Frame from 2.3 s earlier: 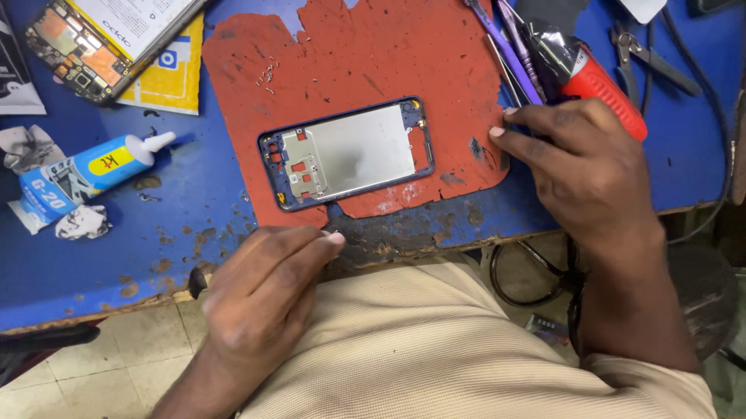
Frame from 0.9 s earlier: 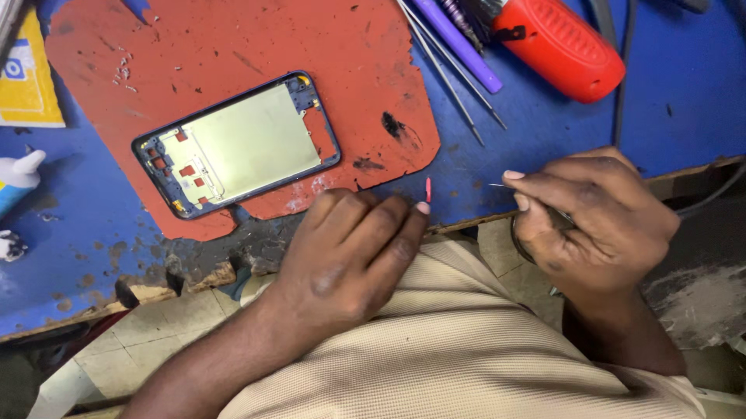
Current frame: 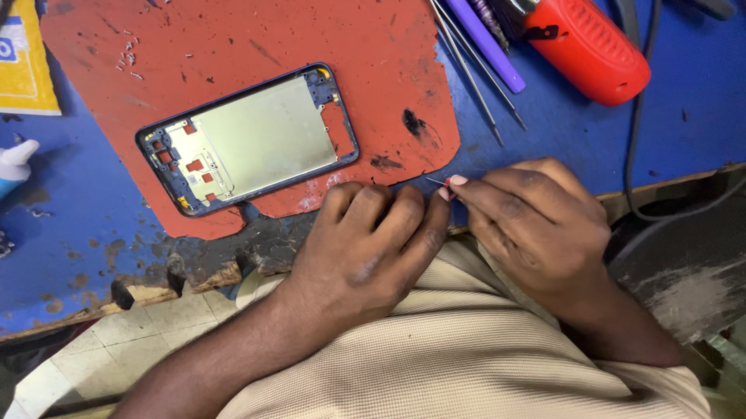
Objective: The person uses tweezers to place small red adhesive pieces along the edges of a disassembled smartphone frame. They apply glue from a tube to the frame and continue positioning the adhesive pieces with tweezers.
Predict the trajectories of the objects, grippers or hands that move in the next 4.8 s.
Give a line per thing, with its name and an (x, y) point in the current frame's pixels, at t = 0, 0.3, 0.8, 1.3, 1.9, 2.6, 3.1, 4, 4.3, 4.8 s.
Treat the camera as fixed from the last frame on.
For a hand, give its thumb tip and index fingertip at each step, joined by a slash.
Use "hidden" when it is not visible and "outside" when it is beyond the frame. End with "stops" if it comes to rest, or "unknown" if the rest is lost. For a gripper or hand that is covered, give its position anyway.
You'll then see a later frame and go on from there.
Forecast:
small metal cutter blade: (442, 183) (435, 182) (449, 189) (469, 189) (450, 188) (456, 192) (478, 195) (450, 192) stops
thin red adhesive strip: (449, 186) (449, 186) (450, 186) (459, 196) (454, 200) (456, 199) (459, 197) (454, 199) (454, 200) hidden
right hand: (464, 193)/(463, 177) (460, 208)/(453, 177) (467, 225)/(461, 188) (489, 204)/(489, 185) (469, 198)/(468, 184) (468, 226)/(470, 194) (492, 198)/(508, 202) (476, 197)/(468, 184) (473, 193)/(465, 179) (469, 208)/(467, 186)

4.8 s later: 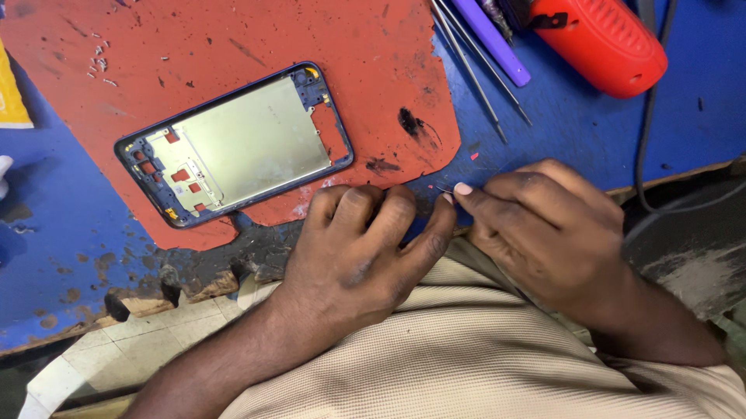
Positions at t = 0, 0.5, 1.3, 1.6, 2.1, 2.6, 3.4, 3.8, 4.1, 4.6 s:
small metal cutter blade: (449, 192) (455, 195) (476, 191) (454, 196) (453, 194) (467, 200) (463, 198) (467, 196) (454, 197) (450, 195)
right hand: (469, 208)/(466, 186) (470, 229)/(474, 196) (506, 206)/(490, 188) (482, 209)/(473, 186) (480, 206)/(467, 185) (480, 227)/(485, 209) (479, 233)/(483, 198) (489, 201)/(495, 203) (475, 204)/(479, 200) (461, 230)/(467, 201)

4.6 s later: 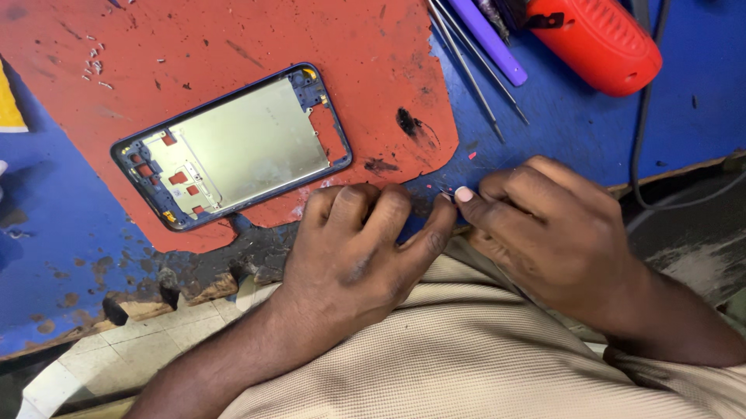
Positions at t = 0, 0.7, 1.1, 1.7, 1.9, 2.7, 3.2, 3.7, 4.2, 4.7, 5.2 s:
small metal cutter blade: (451, 193) (469, 200) (460, 197) (455, 194) (453, 194) (468, 200) (458, 196) (452, 194) stops
right hand: (462, 227)/(469, 199) (483, 212)/(491, 203) (485, 202)/(483, 197) (478, 216)/(476, 198) (466, 230)/(469, 195) (488, 213)/(485, 196) (487, 199)/(475, 186) (471, 205)/(467, 183) (480, 201)/(471, 183) (481, 196)/(476, 189) (476, 205)/(474, 188)

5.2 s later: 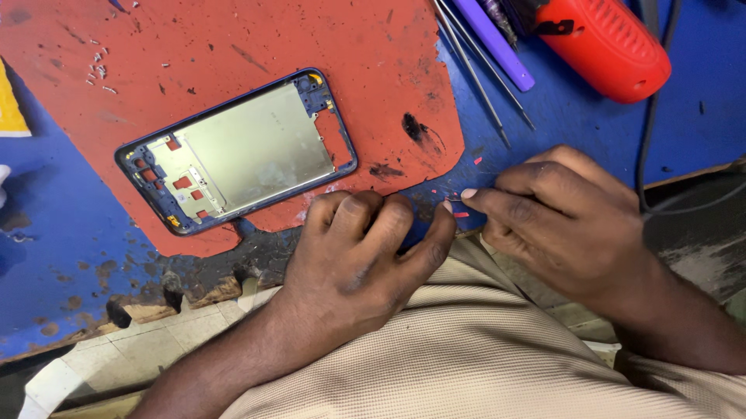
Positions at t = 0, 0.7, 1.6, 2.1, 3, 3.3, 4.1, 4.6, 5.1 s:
metal tweezers: (474, 63) (474, 63) (474, 63) (474, 63) (474, 63) (474, 63) (498, 58) (591, 207) (578, 241)
small metal cutter blade: (457, 199) (452, 199) (482, 195) (500, 155) (505, 164) (483, 177) stops
thin red adhesive strip: (460, 214) (454, 207) (461, 207) (452, 216) (450, 226) (452, 220) hidden hidden hidden
left hand: (423, 248)/(446, 216) (418, 247)/(443, 215) (422, 247)/(443, 210) (418, 253)/(440, 219) (414, 257)/(433, 223) (423, 248)/(431, 227) (163, 146)/(162, 121) (76, 261)/(66, 253) (93, 245)/(84, 237)
right hand: (482, 207)/(480, 190) (469, 220)/(469, 193) (511, 195)/(502, 183) (510, 184)/(516, 169) (519, 171)/(545, 167) (517, 140)/(549, 133) (534, 139)/(530, 87) (493, 203)/(540, 196) (467, 222)/(519, 208)

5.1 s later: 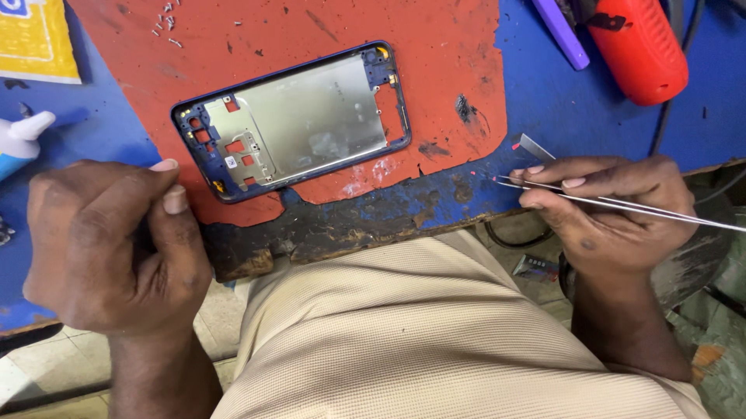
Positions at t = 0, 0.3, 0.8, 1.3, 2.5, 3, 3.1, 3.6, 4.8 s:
blue smartphone frame: (291, 121) (291, 121) (291, 121) (291, 121) (299, 158) (303, 159) (304, 158) (313, 153) (298, 145)
metal tweezers: (629, 207) (625, 215) (601, 250) (642, 174) (403, 181) (393, 186) (393, 190) (391, 202) (396, 204)
tiny red adhesive piece: (494, 178) (494, 178) (499, 176) (510, 178) hidden hidden hidden hidden hidden
left hand: (166, 186)/(161, 175) (167, 189)/(168, 172) (171, 186)/(169, 174) (187, 180)/(172, 184) (258, 233)/(241, 220) (257, 230)/(241, 227) (259, 232)/(245, 219) (274, 227)/(262, 227) (262, 218)/(257, 195)
right hand: (530, 187)/(586, 171) (525, 191)/(567, 176) (516, 211)/(555, 207) (581, 185)/(625, 166) (327, 201)/(333, 184) (316, 204)/(327, 186) (311, 206)/(324, 189) (314, 209)/(320, 202) (315, 208)/(319, 207)

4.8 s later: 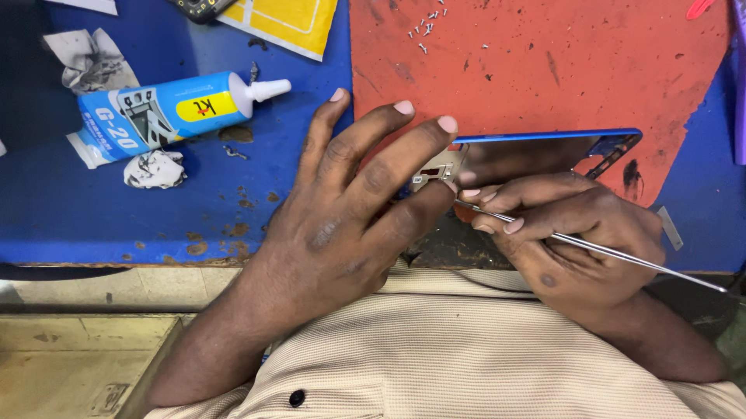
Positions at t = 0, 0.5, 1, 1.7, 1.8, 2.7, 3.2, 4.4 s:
blue smartphone frame: (511, 161) (512, 160) (510, 159) (506, 158) (506, 155) (492, 176) stops
blue glue tube: (161, 114) (161, 114) (161, 114) (161, 114) (161, 114) (161, 114) (255, 136) (674, 166)
white glue cap: (270, 90) (270, 90) (270, 90) (270, 90) (270, 90) (270, 90) outside (278, 164)
metal tweezers: (591, 247) (588, 250) (587, 246) (590, 245) (592, 242) (701, 89) (692, 90) (692, 90)
left hand: (430, 213)/(443, 192) (430, 221)/(443, 194) (430, 216)/(441, 190) (427, 215)/(442, 188) (422, 211)/(437, 185) (247, 169)/(220, 107) (176, 336)/outside (275, 216)/(316, 173)
right hand: (480, 219)/(500, 223) (478, 227)/(502, 223) (484, 221)/(506, 221) (487, 224)/(505, 227) (491, 223)/(515, 223) (721, 174)/(729, 163) (694, 260)/(724, 195) (713, 198)/(745, 183)

